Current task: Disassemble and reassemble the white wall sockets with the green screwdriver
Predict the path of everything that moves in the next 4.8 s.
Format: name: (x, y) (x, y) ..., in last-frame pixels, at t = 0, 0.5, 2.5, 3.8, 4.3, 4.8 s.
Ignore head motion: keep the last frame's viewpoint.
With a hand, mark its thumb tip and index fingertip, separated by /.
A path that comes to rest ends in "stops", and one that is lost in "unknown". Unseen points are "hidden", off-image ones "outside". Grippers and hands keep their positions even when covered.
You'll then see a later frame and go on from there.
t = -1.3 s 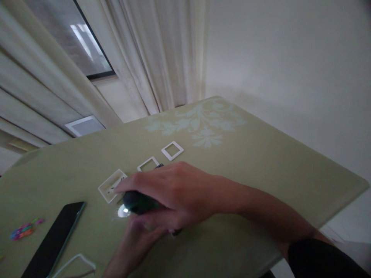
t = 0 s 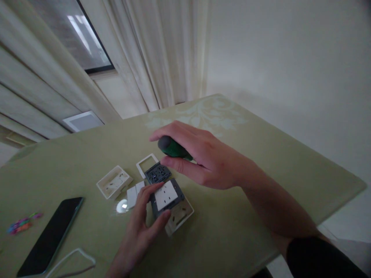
green screwdriver: (176, 150) (157, 182) (166, 170) (207, 143) (237, 172) (227, 183)
gray socket module with white face: (166, 197) (135, 188) (148, 184) (166, 135) (202, 148) (200, 161)
black smartphone: (52, 236) (52, 236) (52, 236) (62, 222) (53, 209) (45, 211)
right hand: (165, 159)/(151, 147) (145, 202)/(141, 180) (153, 180)/(158, 177) (178, 128)/(185, 133) (211, 144)/(215, 146) (206, 157)/(208, 163)

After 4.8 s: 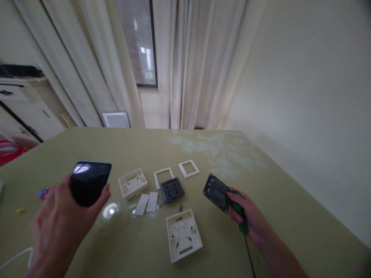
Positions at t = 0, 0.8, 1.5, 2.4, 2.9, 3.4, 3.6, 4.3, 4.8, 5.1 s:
green screwdriver: (243, 226) (238, 224) (239, 226) (240, 227) (241, 228) (241, 225) (240, 226) (240, 228) (240, 228) (249, 219)
gray socket module with white face: (217, 192) (213, 193) (214, 194) (213, 195) (212, 196) (212, 194) (210, 197) (209, 200) (211, 197) (221, 197)
black smartphone: (87, 189) (83, 194) (89, 192) hidden hidden (89, 192) (85, 193) (85, 196) (80, 204) (76, 207)
left hand: (108, 182)/(75, 172) (103, 188)/(77, 181) (108, 187)/(76, 173) unknown
right hand: (225, 190)/(224, 196) (221, 191)/(219, 196) (221, 191)/(220, 197) (222, 193)/(222, 199) (221, 194)/(222, 200) (221, 193)/(223, 199) (220, 195)/(221, 200) (219, 197)/(220, 203) (220, 195)/(222, 201) (228, 190)/(229, 196)

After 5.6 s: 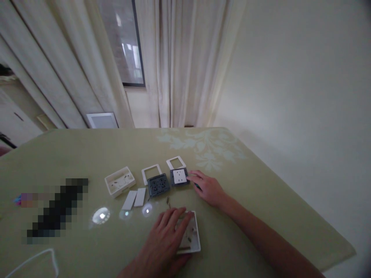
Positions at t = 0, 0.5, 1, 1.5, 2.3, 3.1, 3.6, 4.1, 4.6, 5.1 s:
green screwdriver: (199, 186) (213, 194) (229, 191) (223, 195) (207, 185) (206, 210) (200, 213) (199, 202) (191, 227) (200, 204)
gray socket module with white face: (180, 177) (180, 173) (183, 172) (175, 176) (170, 178) stops
white socket back box: (185, 232) (186, 197) (207, 166) (194, 167) (182, 164) (183, 162) (183, 162) (183, 162) (185, 165) (184, 167)
white square cover frame: (176, 164) (176, 164) (176, 164) (176, 164) (165, 163) stops
left hand: (182, 253)/(194, 215) (175, 184)/(188, 190) (184, 175)/(183, 168) (131, 176)/(123, 164) (157, 194)/(158, 170) (182, 229)/(189, 223) (182, 232)/(183, 240) (177, 232)/(184, 231) (181, 174)/(182, 158) (180, 166)/(183, 166)
right hand: (194, 187)/(185, 181) (196, 197)/(192, 186) (213, 172)/(212, 167) (205, 176)/(203, 168) (190, 169)/(188, 163) (187, 214)/(196, 222) (181, 224)/(192, 227) (180, 215)/(192, 213) (170, 249)/(183, 237) (182, 208)/(193, 210)

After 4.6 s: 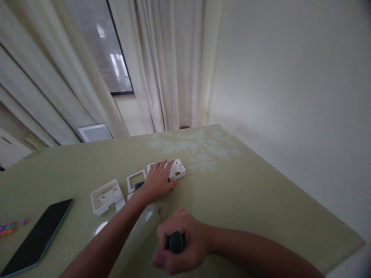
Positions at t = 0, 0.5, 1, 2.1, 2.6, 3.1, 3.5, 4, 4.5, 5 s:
green screwdriver: (176, 242) (182, 216) (185, 202) (187, 197) (193, 182) (191, 199) (191, 200) (188, 204) (190, 200) (196, 173)
gray socket module with white face: (160, 184) (160, 184) (160, 184) (162, 184) (166, 189) (177, 217) (177, 217) (173, 221) stops
white socket back box: (176, 170) (170, 174) (176, 230) (177, 219) (177, 218) (180, 225) (179, 225) (175, 228) stops
left hand: (173, 179)/(173, 163) (166, 173)/(173, 172) unknown
right hand: (149, 274)/(169, 255) (160, 224)/(174, 223) (176, 210)/(173, 204) (182, 207)/(182, 203) (186, 187)/(181, 181) (186, 212)/(182, 203) (188, 213)/(182, 206) (184, 219)/(179, 211) (184, 212)/(180, 204) (174, 181)/(177, 180)

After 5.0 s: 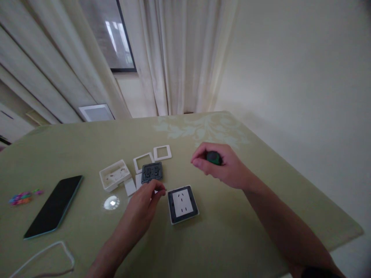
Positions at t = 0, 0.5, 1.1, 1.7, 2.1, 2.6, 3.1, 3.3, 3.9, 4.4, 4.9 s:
green screwdriver: (213, 158) (197, 180) (197, 180) (196, 170) (195, 171) (194, 171) (196, 165) (193, 169) (184, 173) (171, 182) (169, 180)
small metal screw: (166, 191) (166, 193) (168, 194) (173, 201) (174, 201) (174, 204) (174, 204) hidden hidden hidden hidden
left hand: (162, 191)/(165, 191) (163, 198)/(166, 198) (164, 199)/(167, 197) (167, 203)/(173, 202) (169, 204)/(175, 202) (172, 206)/(174, 207) (172, 208)/(174, 207) (174, 213)/(174, 195) (176, 218)/(176, 194) (177, 217)/(178, 197) (175, 215)/(179, 197)
right hand: (190, 165)/(191, 164) (195, 191)/(188, 181) (195, 188)/(189, 183) (185, 177)/(182, 176) (183, 178)/(181, 177) (181, 178)/(179, 175) (201, 151)/(192, 157) (195, 158)/(189, 165) (182, 172)/(177, 176) (169, 197)/(152, 181) (167, 200)/(150, 185)

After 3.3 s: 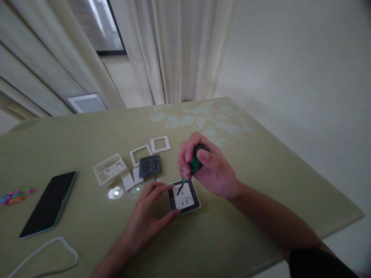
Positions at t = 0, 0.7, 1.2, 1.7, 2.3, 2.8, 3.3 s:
green screwdriver: (194, 164) (183, 170) (169, 181) (166, 179) (167, 187) (167, 190) (168, 183)
gray socket module with white face: (184, 196) (184, 197) (183, 202) (180, 203) (183, 196) (183, 195) (182, 200)
right hand: (196, 151)/(190, 160) (181, 168)/(176, 173) (166, 199)/(145, 181) (164, 202)/(143, 185) (164, 208)/(145, 169) (166, 202)/(148, 176) (169, 190)/(147, 171)

